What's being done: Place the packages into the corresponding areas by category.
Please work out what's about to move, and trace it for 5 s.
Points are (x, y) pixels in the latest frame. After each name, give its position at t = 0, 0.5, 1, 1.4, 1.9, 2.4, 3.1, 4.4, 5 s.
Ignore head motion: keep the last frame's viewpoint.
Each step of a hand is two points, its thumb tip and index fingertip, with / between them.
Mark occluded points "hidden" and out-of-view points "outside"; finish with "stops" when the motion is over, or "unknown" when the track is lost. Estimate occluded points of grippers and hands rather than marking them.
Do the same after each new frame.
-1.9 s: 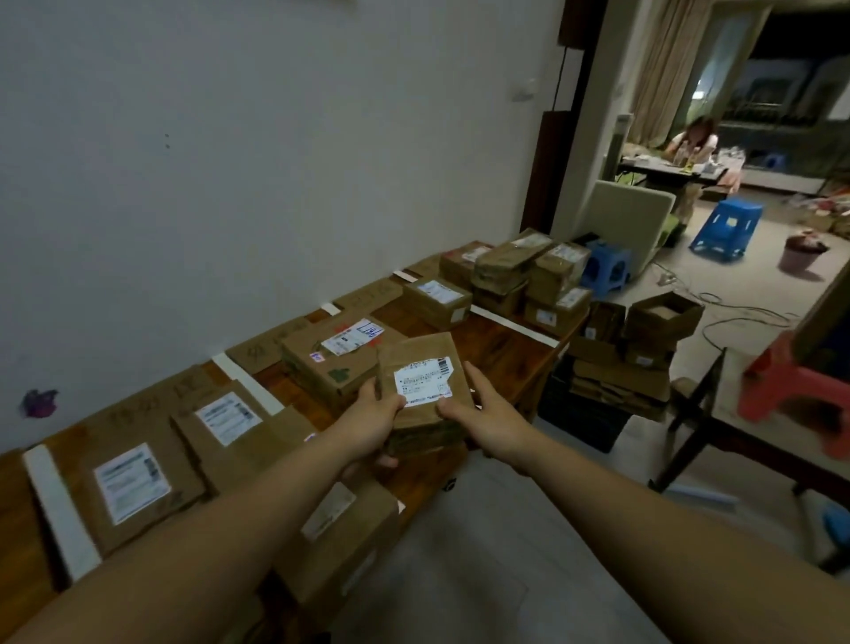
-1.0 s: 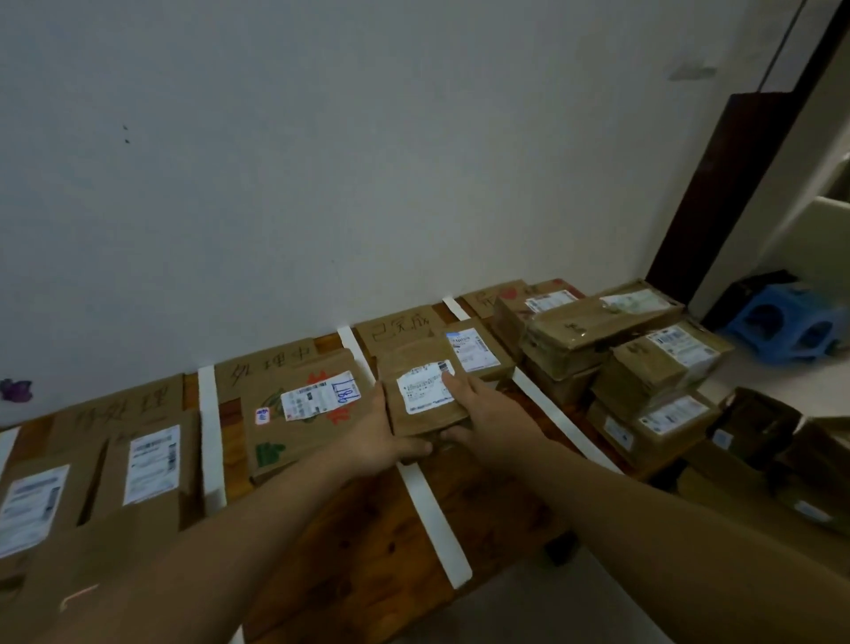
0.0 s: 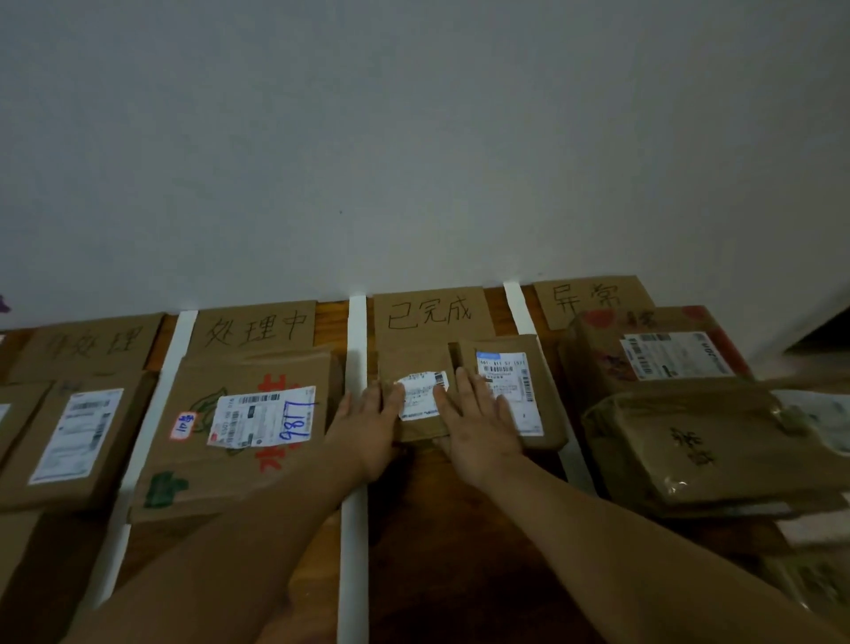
left hand: (412, 439)/(402, 372) (200, 441)/(165, 365) unknown
right hand: (435, 434)/(437, 375) (239, 439)/(263, 358) outside outside outside outside outside unknown

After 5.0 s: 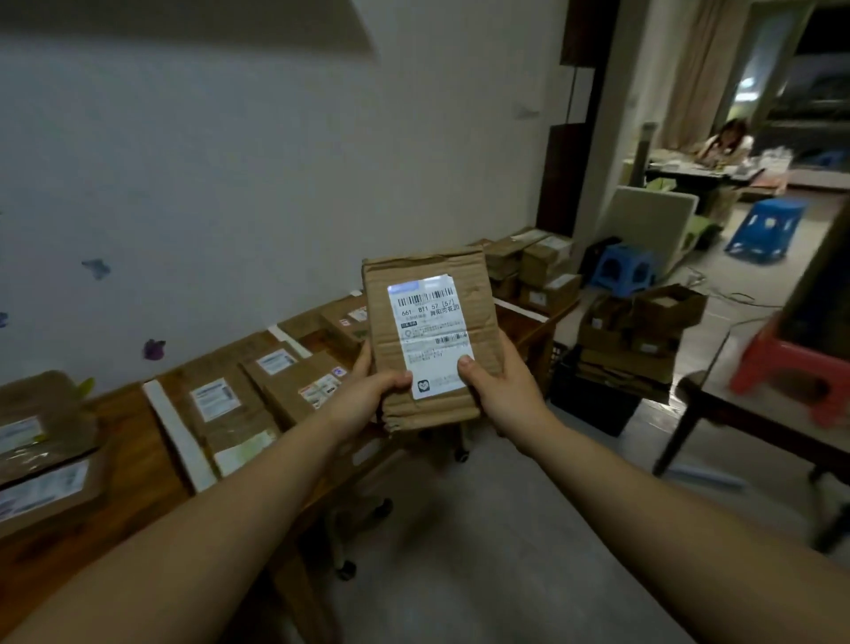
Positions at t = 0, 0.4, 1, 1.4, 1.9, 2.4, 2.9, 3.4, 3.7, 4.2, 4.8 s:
creased cardboard box with blue-cornered label: (432, 339) (469, 313) (476, 303) (487, 313) (490, 302) (496, 299) stops
flat cardboard box with red-edged stickers: (46, 494) (46, 494) (46, 494) (46, 494) (46, 494) (46, 494) (46, 494) (46, 494) (46, 494) (49, 521) (10, 540)
left hand: (412, 376)/(392, 335) (458, 318)/(444, 308) (478, 300)/(469, 300) (504, 307)/(480, 309) (522, 296)/(481, 292) (435, 294)/(402, 281) (247, 371)/(175, 366) (19, 458)/outside outside outside outside
right hand: (458, 355)/(471, 322) (485, 310)/(498, 290) (493, 290)/(502, 272) (510, 298)/(502, 288) (512, 292)/(506, 281) (446, 284)/(436, 279) (288, 343)/(270, 328) (95, 416)/(89, 401) (71, 454)/(72, 442) (58, 515)/(73, 493) (49, 526)/(71, 468)

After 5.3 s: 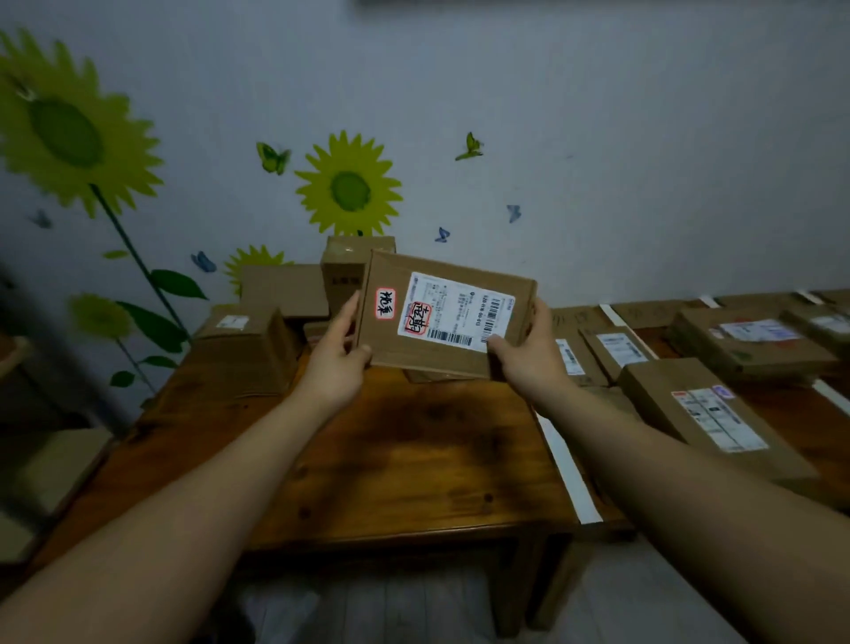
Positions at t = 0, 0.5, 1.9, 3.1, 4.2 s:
flat cardboard box with red-edged stickers: (445, 319) (572, 423) (630, 434) hidden (631, 425)
left hand: (367, 345)/(358, 288) (503, 405)/(490, 387) (661, 476)/(631, 434) (413, 332)/(405, 335) (382, 305)/(397, 328)
right hand: (490, 337)/(526, 293) (638, 444)/(651, 420) (672, 469)/(663, 452) (461, 340)/(465, 345) (481, 311)/(475, 324)

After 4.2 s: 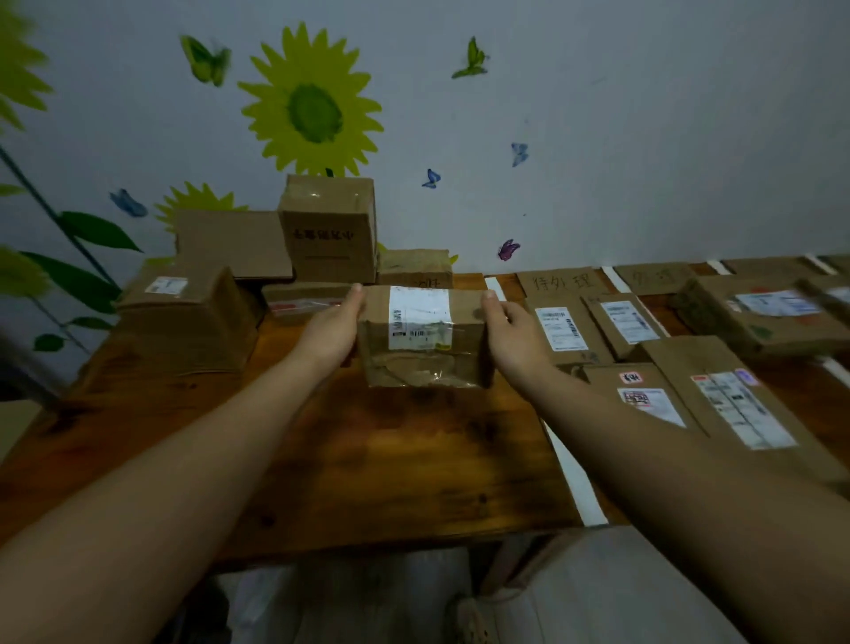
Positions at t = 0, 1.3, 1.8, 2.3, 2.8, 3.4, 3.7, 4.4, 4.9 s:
narrow taped box with wrap-around label: (425, 336) outside outside outside outside stops
left hand: (358, 278)/(379, 310) outside outside outside outside (716, 405)/(633, 360) (572, 398)/(482, 365) (308, 209)/(266, 189) (301, 196)/(292, 203)
right hand: (489, 288)/(478, 302) outside outside outside outside (769, 373)/(715, 335) (629, 337)/(586, 293) (369, 199)/(378, 192) (344, 206)/(357, 209)

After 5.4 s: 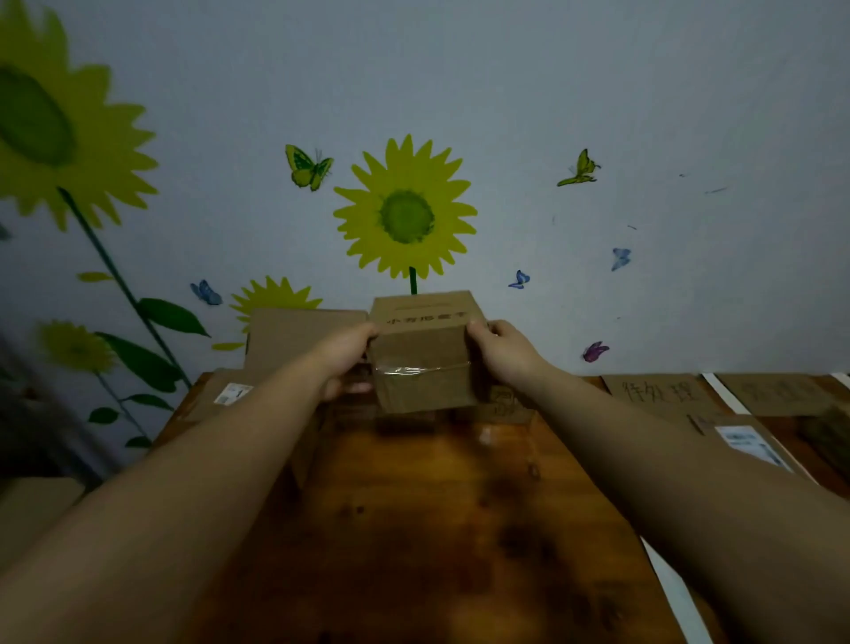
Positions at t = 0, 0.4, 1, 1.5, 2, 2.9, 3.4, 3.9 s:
square cardboard box with printed Chinese text: (426, 352) (443, 390) (381, 543) outside hidden outside outside outside
left hand: (381, 332)/(390, 345) (406, 399)/(374, 398) (307, 558)/(302, 489) outside/(446, 523) outside outside outside outside
right hand: (466, 316)/(473, 331) (507, 429)/(508, 379) (462, 586)/(484, 505) outside/(763, 641) unknown

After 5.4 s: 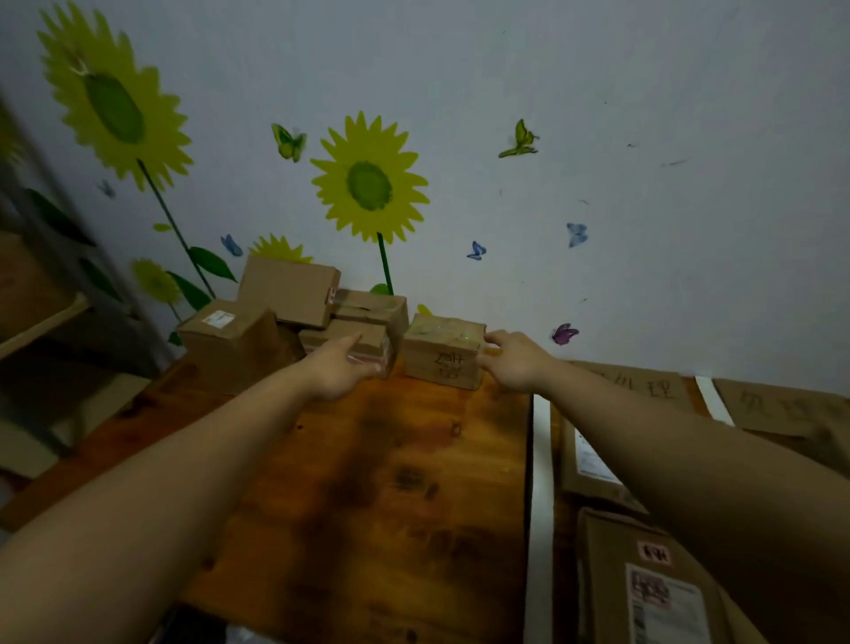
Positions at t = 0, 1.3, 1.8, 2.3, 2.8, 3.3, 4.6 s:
small glossy-taped box with handwriting: (444, 351) (441, 392) (442, 302) (481, 326) outside outside outside
left hand: (384, 360)/(360, 327) (402, 379)/(401, 378) (388, 300)/(373, 288) (384, 388)/(391, 368) outside/(822, 538) outside outside
right hand: (473, 353)/(482, 338) (452, 390)/(464, 385) (480, 297)/(488, 264) (464, 401)/(482, 361) outside outside outside

